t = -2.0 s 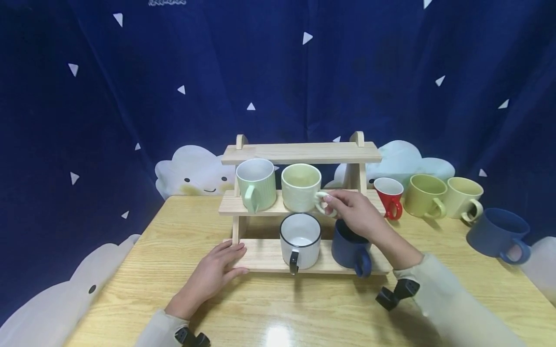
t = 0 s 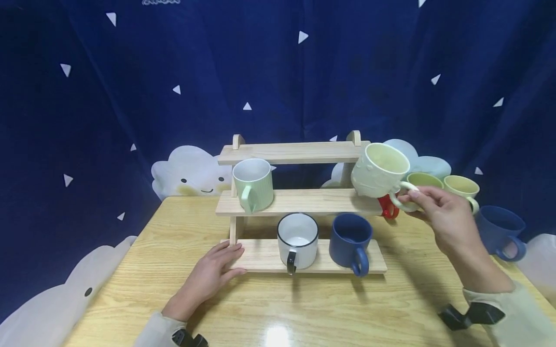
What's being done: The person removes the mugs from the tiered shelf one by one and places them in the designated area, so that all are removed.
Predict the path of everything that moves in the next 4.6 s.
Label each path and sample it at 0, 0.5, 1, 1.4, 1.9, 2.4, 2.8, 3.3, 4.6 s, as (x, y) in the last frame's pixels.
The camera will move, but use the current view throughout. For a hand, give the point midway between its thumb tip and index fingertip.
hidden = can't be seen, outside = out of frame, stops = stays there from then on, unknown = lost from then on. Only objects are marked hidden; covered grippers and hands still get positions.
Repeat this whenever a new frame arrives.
pale yellow-green textured mug: (381, 171) (405, 180) (424, 195) (435, 209) (441, 223) (449, 231) (455, 233) stops
right hand: (406, 192) (432, 201) (451, 218) (458, 231) (461, 245) (470, 254) (477, 255) (478, 255) (488, 254)

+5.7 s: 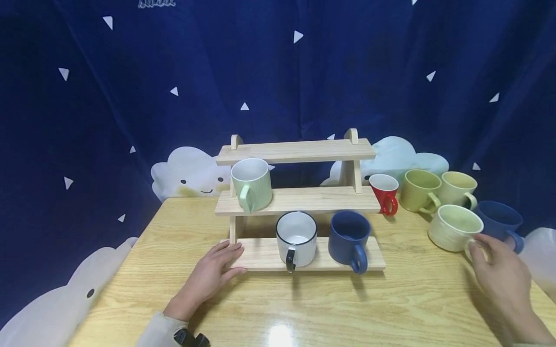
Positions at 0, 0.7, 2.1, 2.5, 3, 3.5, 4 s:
right hand: (476, 238) (435, 225) (315, 211) (301, 209) (280, 203) (262, 199) (252, 197)

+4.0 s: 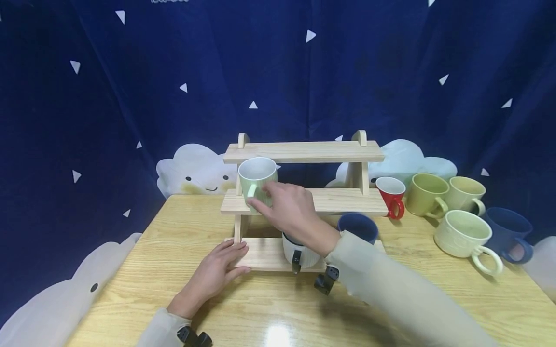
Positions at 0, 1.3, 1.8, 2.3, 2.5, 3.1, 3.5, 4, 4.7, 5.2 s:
mint green mug with white interior: (258, 181) (263, 181) (265, 181) (267, 182) (267, 184) (279, 185) (290, 182) (306, 176) (342, 170) (371, 170)
right hand: (259, 196) (280, 192) (285, 184) (289, 185) (294, 187) (308, 184) (319, 184) (335, 178) (373, 174) (407, 179)

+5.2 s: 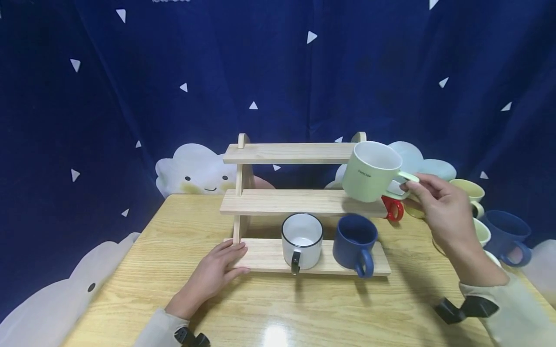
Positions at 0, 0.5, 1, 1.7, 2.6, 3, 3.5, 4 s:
mint green mug with white interior: (371, 172) (411, 180) (432, 196) (428, 219) (426, 237) (423, 233) (419, 229) (422, 227)
right hand: (407, 181) (445, 196) (461, 216) (453, 235) (455, 252) (446, 253) (438, 249) (446, 235)

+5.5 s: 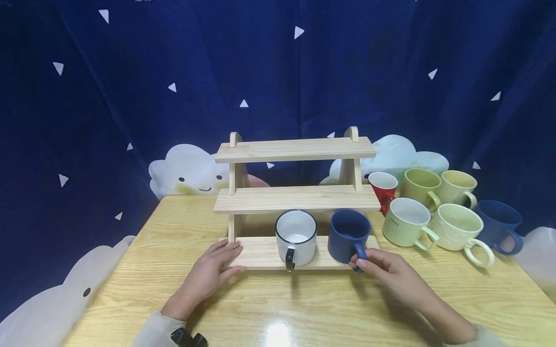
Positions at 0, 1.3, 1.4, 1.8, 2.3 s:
dark blue mug: (349, 236) (354, 241) (354, 242) (367, 235) (394, 232)
right hand: (358, 260) (377, 257) (378, 257) (390, 254) (417, 254)

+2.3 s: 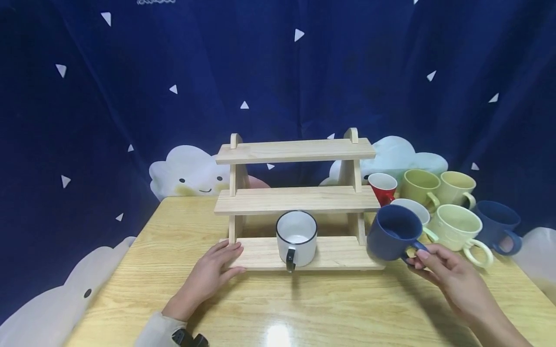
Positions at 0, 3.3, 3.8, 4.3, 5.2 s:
dark blue mug: (394, 232) hidden hidden hidden (526, 272)

